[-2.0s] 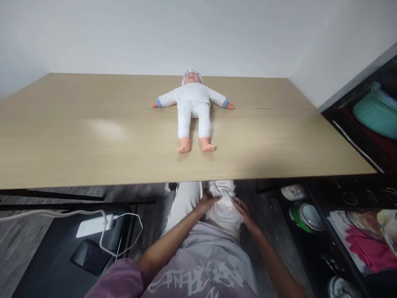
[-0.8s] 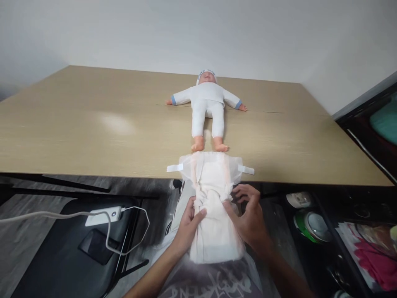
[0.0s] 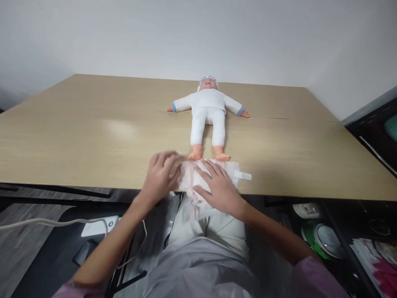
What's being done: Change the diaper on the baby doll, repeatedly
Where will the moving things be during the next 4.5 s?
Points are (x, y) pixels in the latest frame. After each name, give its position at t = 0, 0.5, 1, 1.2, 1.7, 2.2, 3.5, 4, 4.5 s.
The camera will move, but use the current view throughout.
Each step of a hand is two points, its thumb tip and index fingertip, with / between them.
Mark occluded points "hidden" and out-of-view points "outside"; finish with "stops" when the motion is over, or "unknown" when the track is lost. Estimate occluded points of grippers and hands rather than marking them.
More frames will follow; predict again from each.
baby doll in white outfit: (208, 108) (208, 108) (207, 96) (212, 96) (211, 87) (207, 100) (208, 121) stops
white disposable diaper: (208, 197) (206, 191) (205, 185) (206, 166) (206, 152) (206, 139) (207, 135) (208, 123) (207, 114)
left hand: (180, 167)/(184, 159) (205, 152)/(222, 153) (228, 121)/(231, 107) (229, 101)/(228, 88) (222, 85)/(222, 74) (223, 130)/(226, 115) (192, 150)/(197, 140) (196, 119)/(195, 123) (200, 99)/(198, 103)
right hand: (194, 188)/(195, 166) (194, 188)/(194, 167) (196, 173)/(194, 155) (195, 156)/(195, 141) unknown

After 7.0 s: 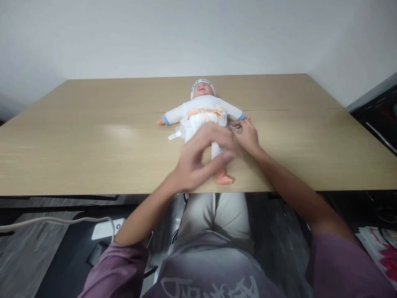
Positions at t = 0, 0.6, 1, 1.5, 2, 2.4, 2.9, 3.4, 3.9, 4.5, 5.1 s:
white disposable diaper: (203, 120) (203, 131) (202, 134) (202, 128) (201, 133) (201, 132) (203, 131) stops
left hand: (230, 153)/(234, 151) (226, 127)/(221, 114) (221, 127)/(219, 113) (188, 119)/(186, 116) (179, 134)/(171, 137) (188, 106)/(180, 119) (193, 111)/(189, 116) (197, 151)/(198, 154) (202, 143)/(189, 146) (200, 143)/(196, 144) (200, 141)/(187, 135)
right hand: (231, 127)/(233, 128) (230, 127)/(238, 131) (212, 111)/(218, 117) (218, 126)/(210, 114) (186, 118)/(187, 118) (186, 123)/(186, 110) (198, 110)/(190, 102) (208, 152)/(208, 150) (208, 146)/(208, 143) (205, 149)/(205, 144) (211, 141)/(218, 135)

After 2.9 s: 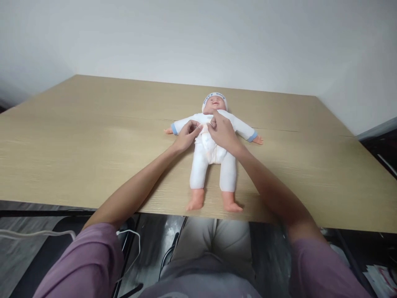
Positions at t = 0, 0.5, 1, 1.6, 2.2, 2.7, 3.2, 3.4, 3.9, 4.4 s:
left hand: (206, 126)/(200, 129) (208, 171)/(207, 174) (212, 160)/(198, 162) (210, 160)/(205, 161) (210, 159)/(196, 150) (211, 157)/(206, 156) (207, 148)/(202, 154) (207, 152)/(202, 150) (192, 135)/(187, 120) (191, 126)/(185, 119)
right hand: (210, 125)/(203, 116) (218, 173)/(219, 171) (217, 164)/(217, 160) (214, 168)/(215, 161) (221, 160)/(230, 154) (220, 162)/(223, 162) (225, 156)/(227, 156) (226, 159)/(227, 159) (239, 140)/(242, 128) (240, 128)/(241, 125)

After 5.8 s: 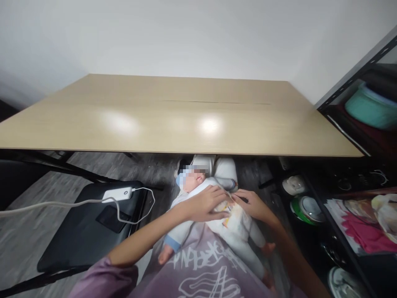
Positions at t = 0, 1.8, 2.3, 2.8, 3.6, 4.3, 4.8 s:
baby doll in white outfit: (218, 214) (215, 208) (212, 212) (211, 213) (211, 214) (209, 214) (207, 221)
white disposable diaper: (233, 219) hidden (225, 171) (225, 171) (226, 172) (227, 166) (227, 166)
left hand: (229, 220)/(233, 207) (245, 218)/(250, 202) (241, 233)/(246, 218) (241, 233)/(246, 220) (241, 232)/(245, 218) (239, 233)/(249, 221) (172, 229)/(162, 219)

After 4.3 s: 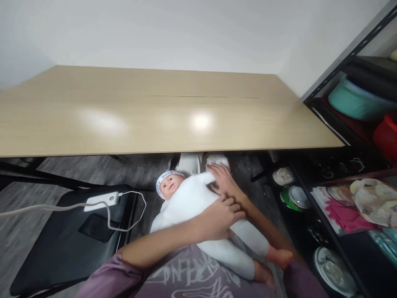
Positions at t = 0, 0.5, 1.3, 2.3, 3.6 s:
baby doll in white outfit: (202, 215) (199, 224) (205, 157) (196, 117) (192, 96)
left hand: (234, 231)/(243, 218) (164, 235)/(151, 226) (176, 145)/(170, 137) (170, 109)/(163, 106) (164, 97)/(160, 89)
right hand: (212, 183)/(206, 170) (196, 184)/(190, 176) (229, 134)/(229, 131) (218, 111)/(218, 107) (219, 98)/(220, 90)

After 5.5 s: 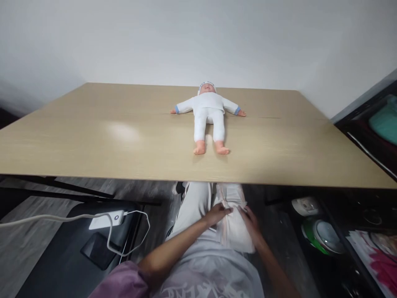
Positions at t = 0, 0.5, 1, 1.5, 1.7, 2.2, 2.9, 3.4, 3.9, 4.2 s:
baby doll in white outfit: (209, 108) (209, 108) (209, 108) (209, 108) (209, 108) (209, 108) (208, 109) (210, 98) (209, 98) (206, 107)
white disposable diaper: (234, 215) (235, 255) (213, 208) (209, 196) (210, 193) (207, 180) (209, 175) (205, 143) (204, 136) (203, 131)
left hand: (239, 208)/(234, 212) (226, 240)/(223, 217) (211, 200)/(210, 195) (208, 196)/(208, 193) (200, 198)/(200, 199) (197, 143)/(211, 131) (216, 130)/(223, 121) (216, 99)/(217, 88) (214, 96)/(214, 85) (213, 120)/(215, 110)
right hand: (238, 208)/(239, 210) (239, 234)/(236, 217) (230, 202)/(232, 198) (207, 185)/(203, 168) (202, 181)/(200, 163) (199, 180)/(196, 161) (201, 175)/(196, 156) (199, 137)/(199, 125) unknown

